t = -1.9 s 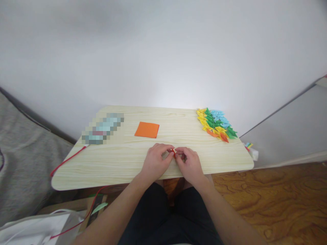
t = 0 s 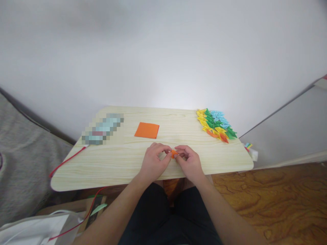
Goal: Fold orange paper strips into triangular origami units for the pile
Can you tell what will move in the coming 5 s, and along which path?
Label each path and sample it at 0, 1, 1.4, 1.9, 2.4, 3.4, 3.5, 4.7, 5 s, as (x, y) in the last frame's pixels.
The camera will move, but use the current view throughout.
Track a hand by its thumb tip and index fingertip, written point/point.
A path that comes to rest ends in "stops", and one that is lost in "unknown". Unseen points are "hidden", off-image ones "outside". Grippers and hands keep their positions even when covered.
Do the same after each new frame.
folded orange origami unit: (174, 154) (174, 154) (173, 156) (174, 152) (176, 137) (163, 89) (163, 90) (170, 75) (170, 78)
left hand: (169, 153)/(172, 152) (171, 155)/(174, 156) (170, 155)/(173, 156) (169, 152)/(172, 151) (173, 133)/(177, 134) (163, 76)/(164, 76) (163, 77)/(164, 77) (160, 73)/(159, 72) (161, 80)/(161, 72)
right hand: (176, 154)/(175, 149) (176, 156)/(175, 156) (176, 155)/(176, 157) (180, 152)/(180, 152) (178, 135)/(176, 134) (163, 87)/(166, 90) (164, 89)/(166, 90) (168, 78)/(171, 75) (169, 80)/(174, 79)

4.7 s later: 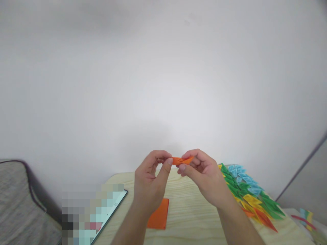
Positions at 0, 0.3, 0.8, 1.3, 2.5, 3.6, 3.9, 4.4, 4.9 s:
folded orange origami unit: (181, 161) (181, 163) (180, 167) (182, 166) (184, 167) (184, 168) stops
left hand: (171, 160)/(170, 158) (173, 165)/(171, 158) (177, 170)/(175, 168) (178, 169)/(175, 167) (179, 169)/(180, 168) (181, 170)/(182, 172) (179, 171)/(180, 177) (179, 170)/(177, 177) (179, 172)/(181, 174)
right hand: (180, 167)/(182, 159) (181, 168)/(185, 163) (182, 171)/(187, 165) (183, 170)/(186, 163) (185, 168)/(186, 169) (186, 173)/(187, 179) (184, 173)/(184, 179) (183, 172)/(182, 176) (185, 173)/(185, 178)

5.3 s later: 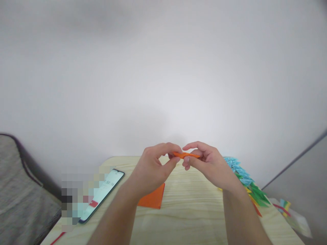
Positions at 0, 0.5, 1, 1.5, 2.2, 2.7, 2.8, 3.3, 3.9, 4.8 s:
folded orange origami unit: (186, 155) (185, 158) (184, 157) (186, 157) (197, 178) (198, 214) (197, 216) (194, 223) (194, 225) (196, 233)
left hand: (177, 157)/(183, 156) (177, 157)/(184, 157) (177, 157)/(183, 160) (177, 158)/(184, 160) (188, 179)/(195, 181) (192, 220)/(197, 219) (192, 221)/(197, 220) (185, 224)/(193, 228) (185, 227)/(191, 218) (188, 219)/(191, 217)
right hand: (185, 158)/(183, 151) (188, 154)/(186, 155) (188, 159)/(185, 157) (186, 158)/(182, 160) (198, 178)/(195, 179) (201, 215)/(198, 217) (201, 217)/(197, 217) (197, 219)/(193, 218) (199, 223)/(198, 228) (197, 223)/(195, 228)

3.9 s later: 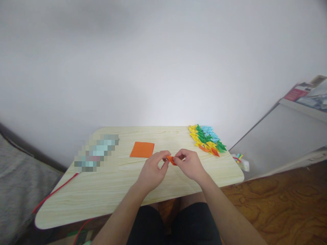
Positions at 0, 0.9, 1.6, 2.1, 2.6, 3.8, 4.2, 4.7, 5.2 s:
folded orange origami unit: (172, 160) (173, 163) (171, 158) (172, 156) (172, 159) (197, 151) (200, 146) (192, 139) (193, 142)
orange paper sheet: (142, 150) (142, 150) (142, 150) (142, 150) (142, 150) (142, 150) (145, 149) (148, 150) (149, 149)
left hand: (167, 161)/(171, 156) (169, 156)/(170, 156) (169, 157)/(171, 158) (168, 155)/(169, 157) (170, 159)/(170, 160) (160, 157)/(160, 156) (146, 156)/(144, 150) (148, 156)/(148, 153) (149, 155)/(150, 155)
right hand: (176, 158)/(175, 161) (174, 158)/(173, 161) (174, 155)/(173, 157) (173, 155)/(174, 156) (175, 156)/(173, 153) (201, 150)/(203, 150) (205, 146)/(207, 145) (197, 139)/(199, 137) (196, 137)/(198, 134)

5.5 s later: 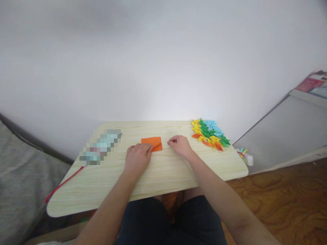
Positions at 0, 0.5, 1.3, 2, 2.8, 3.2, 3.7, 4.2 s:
orange paper sheet: (152, 143) (151, 141) (154, 143) (154, 142) (166, 150) (170, 130) (170, 72) (162, 70)
left hand: (151, 148)/(152, 148) (153, 143)/(152, 148) (157, 138)/(151, 144) (149, 145)/(146, 143) (158, 158)/(159, 152) (165, 137)/(165, 132) (165, 94)/(158, 86) (162, 88)/(163, 93)
right hand: (170, 141)/(171, 138) (157, 145)/(159, 142) (159, 146)/(155, 144) (159, 144)/(160, 142) (170, 156)/(170, 154) (175, 136)/(173, 138) (178, 92)/(180, 92) (175, 94)/(181, 92)

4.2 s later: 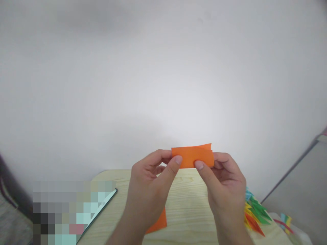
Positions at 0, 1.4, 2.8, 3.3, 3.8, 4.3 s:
orange paper sheet: (192, 157) (190, 173) (190, 177) (190, 178) (192, 186) (194, 174)
left hand: (182, 157)/(182, 160) (184, 166)/(182, 164) (184, 167)/(183, 167) (184, 167)/(182, 167) (187, 171)/(186, 174) (187, 167)/(183, 178)
right hand: (198, 163)/(206, 159) (196, 171)/(191, 169) (194, 173)/(190, 174) (194, 174)/(190, 173) (192, 173)/(190, 175) (197, 165)/(195, 168)

